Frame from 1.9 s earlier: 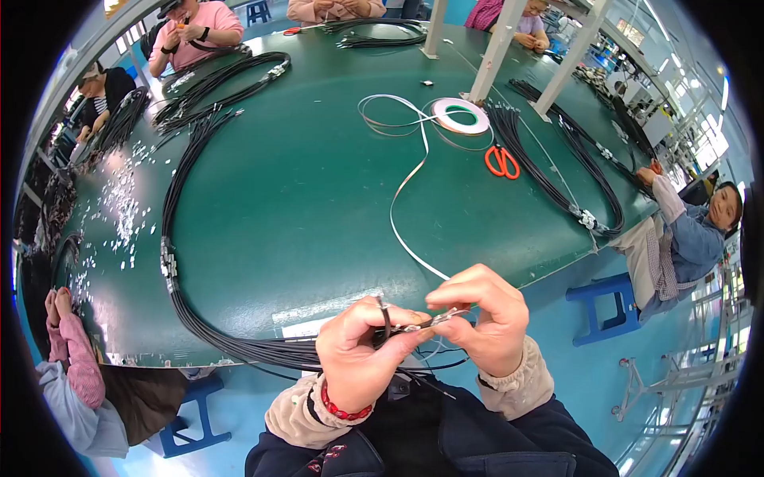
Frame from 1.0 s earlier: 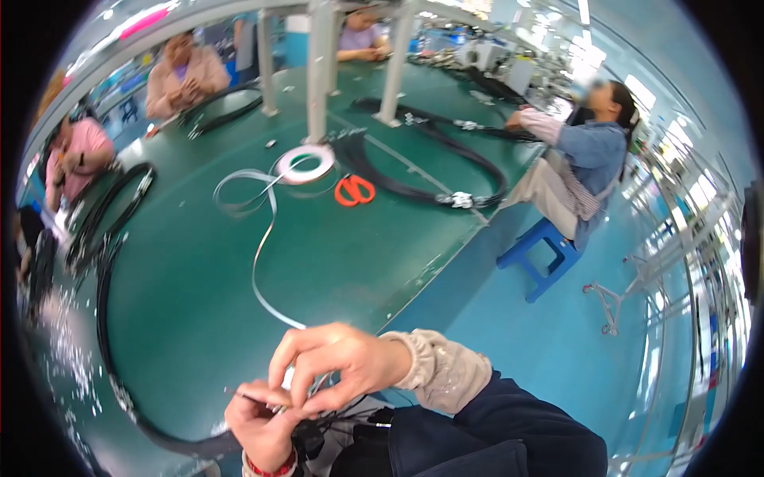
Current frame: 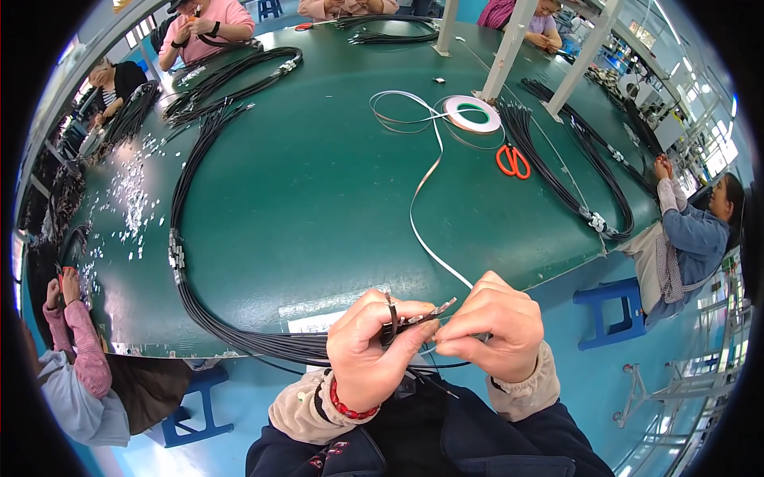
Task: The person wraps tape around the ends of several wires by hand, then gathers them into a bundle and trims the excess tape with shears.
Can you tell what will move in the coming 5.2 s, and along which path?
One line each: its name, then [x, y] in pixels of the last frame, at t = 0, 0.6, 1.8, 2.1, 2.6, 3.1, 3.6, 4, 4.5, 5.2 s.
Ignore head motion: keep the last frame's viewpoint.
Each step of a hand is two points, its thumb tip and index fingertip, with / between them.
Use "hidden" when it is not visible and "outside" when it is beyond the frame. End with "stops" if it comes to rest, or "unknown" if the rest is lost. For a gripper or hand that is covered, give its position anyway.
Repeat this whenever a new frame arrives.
black cables with stripped ends: [412, 321] [412, 329] [321, 435] [337, 455] [395, 331] [393, 334] [393, 336] [401, 337] [407, 332] [356, 399]
white-backed copper tape strip: [415, 229] [402, 223] [255, 324] [273, 349] [376, 230] [393, 222] [406, 230] [421, 236] [427, 224] [337, 295]
left hand: [430, 324]/[420, 309] [418, 329]/[415, 318] [325, 447]/[315, 436] [348, 468]/[329, 453] [414, 334]/[401, 319] [414, 338]/[412, 316] [419, 334]/[406, 327] [429, 331]/[413, 317] [436, 333]/[428, 324] [375, 398]/[362, 384]
right hand: [435, 341]/[449, 328] [436, 325]/[453, 310] [339, 433]/[359, 423] [378, 449]/[374, 458] [420, 323]/[433, 314] [423, 332]/[448, 314] [421, 336]/[430, 320] [428, 330]/[448, 322] [441, 332]/[462, 318] [380, 407]/[387, 400]

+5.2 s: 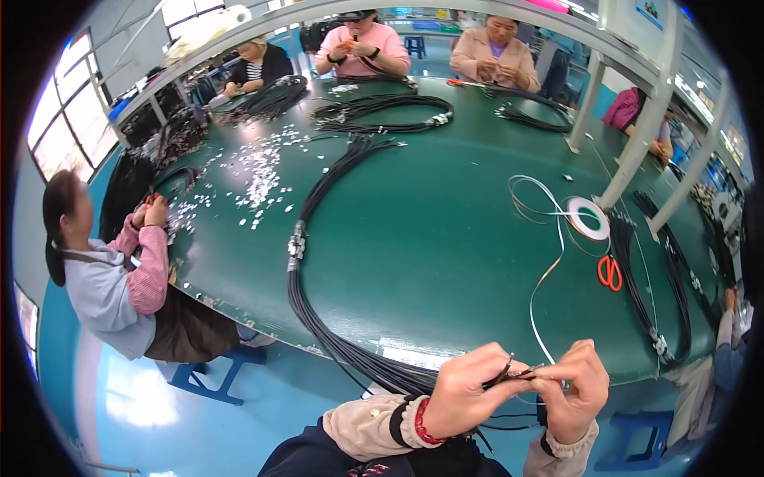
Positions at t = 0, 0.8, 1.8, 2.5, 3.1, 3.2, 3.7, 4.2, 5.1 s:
black cables with stripped ends: [513, 377] [543, 353] [550, 346] [553, 351] [550, 361] [553, 361] [551, 367] [557, 359] [557, 352]
white-backed copper tape strip: [532, 310] [560, 287] [559, 293] [574, 296] [563, 292] stops
left hand: [520, 381]/[523, 366] [550, 365]/[550, 360] [557, 354]/[562, 343] [561, 357]/[564, 347] [557, 364]/[561, 352] [556, 367]/[558, 354] [555, 373]/[556, 367] [559, 364]/[562, 348] [560, 357]/[567, 344]
right hand: [525, 385]/[538, 376] [558, 358]/[565, 354] [551, 374]/[560, 367] [581, 392]/[587, 372] [562, 361]/[571, 349] [565, 360]/[571, 349] [562, 367]/[567, 358] [577, 355]/[573, 342] [583, 352]/[581, 343]

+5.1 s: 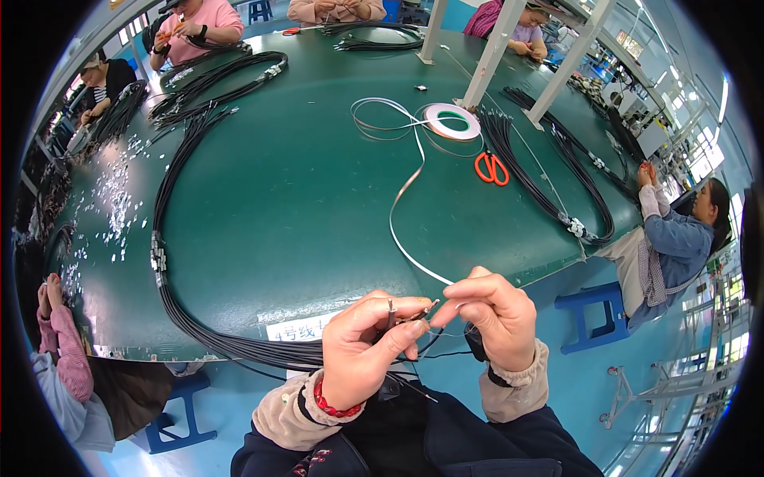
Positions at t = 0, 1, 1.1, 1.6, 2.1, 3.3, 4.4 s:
black cables with stripped ends: [408, 320] [412, 327] [413, 326] [413, 326] [418, 325] [411, 326] [374, 327]
white-backed copper tape strip: [393, 229] [393, 232] [393, 231] [388, 230] [395, 229] [402, 210] [365, 222]
left hand: [415, 325]/[420, 303] [418, 331]/[413, 316] [414, 328]/[413, 319] [411, 328]/[413, 318] [418, 327]/[418, 315] [418, 324]/[423, 309] [391, 329]/[382, 318]
right hand: [453, 308]/[446, 293] [424, 336]/[442, 318] [424, 332]/[442, 317] [420, 329]/[441, 312] [427, 328]/[447, 311] [433, 316]/[447, 303] [395, 325]/[418, 310]

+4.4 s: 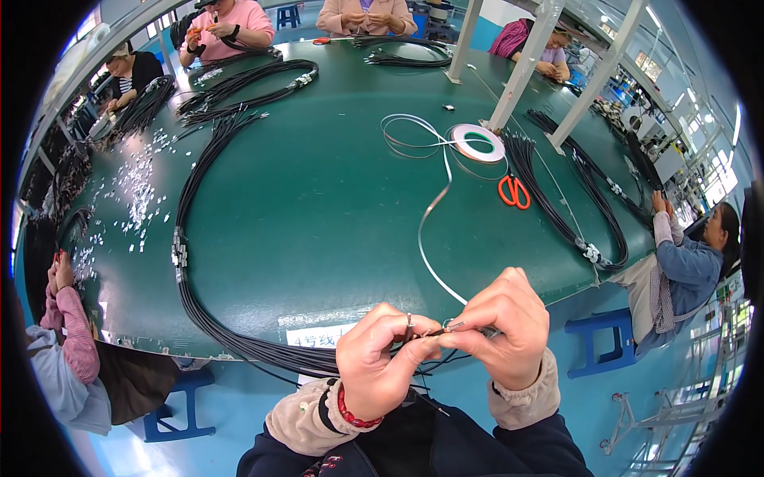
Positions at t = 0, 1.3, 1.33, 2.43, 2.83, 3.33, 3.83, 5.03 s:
black cables with stripped ends: [420, 335] [415, 351] [415, 352] [400, 356] [388, 341] [374, 336] [382, 353] [397, 357]
white-backed copper tape strip: [420, 241] [425, 238] [427, 242] [389, 258] [391, 262] [392, 272] [393, 281] [397, 275]
left hand: [434, 338]/[428, 327] [428, 353]/[430, 348] [429, 354]/[430, 348] [403, 347]/[406, 341] [405, 348]/[405, 340] [392, 345]/[372, 331] [401, 360]/[374, 351] [418, 364]/[387, 353]
right hand: [440, 334]/[463, 321] [435, 350]/[457, 334] [435, 351]/[455, 335] [420, 348]/[415, 335] [414, 382]/[410, 351] [419, 401]/[427, 378] [455, 373]/[459, 363] [410, 370]/[419, 352]

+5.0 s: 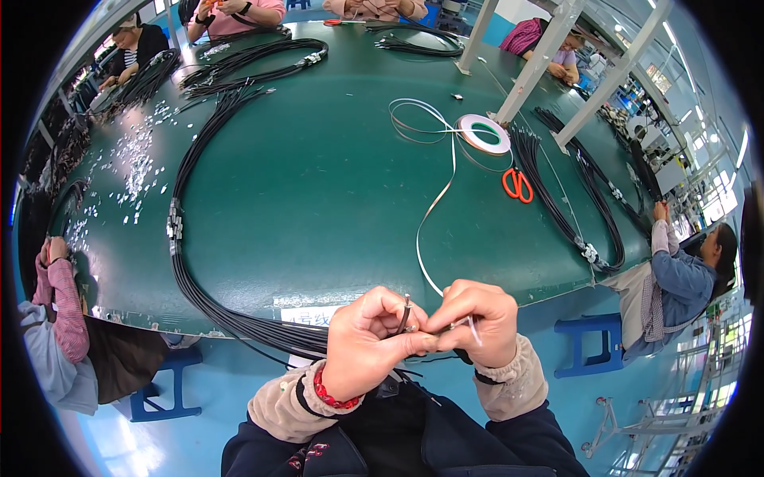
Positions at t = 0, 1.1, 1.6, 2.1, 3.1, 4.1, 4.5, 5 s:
white-backed copper tape strip: [418, 241] [433, 241] [434, 241] [430, 239] [434, 237] [428, 238] [439, 231] [436, 232]
left hand: [433, 340]/[401, 326] [435, 331]/[406, 328] [437, 335]/[409, 331] [434, 336]/[411, 333] [434, 328]/[427, 310] [433, 327]/[438, 304] [434, 327]/[439, 309] [435, 326]/[441, 311]
right hand: [428, 345]/[436, 326] [444, 332]/[427, 317] [444, 337]/[435, 317] [439, 338]/[430, 325] [492, 343]/[456, 290] [438, 325]/[457, 314] [436, 343]/[464, 318] [436, 327]/[462, 308]

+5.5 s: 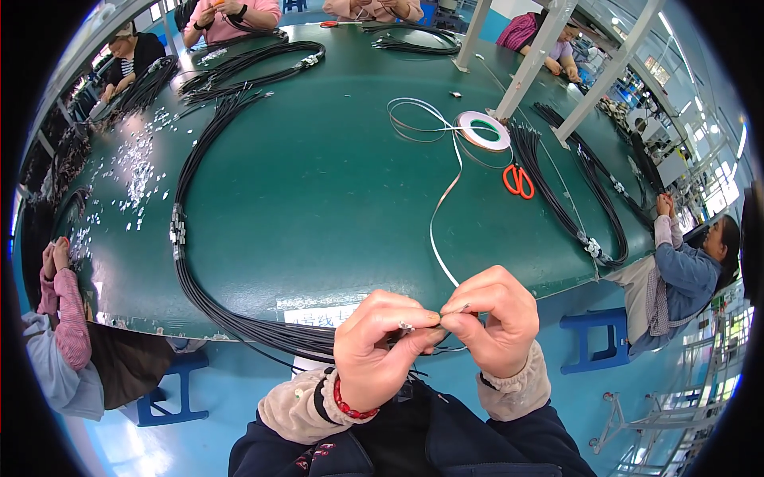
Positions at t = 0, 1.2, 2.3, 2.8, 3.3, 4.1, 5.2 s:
white-backed copper tape strip: [431, 230] [443, 221] [475, 224] [460, 221] [448, 225] [461, 220] [441, 218]
right hand: [437, 320]/[452, 308] [438, 323]/[462, 313] [443, 322]/[461, 311] [441, 319]/[462, 307] [437, 323]/[456, 310] [445, 324]/[469, 311] [440, 320]/[450, 310]

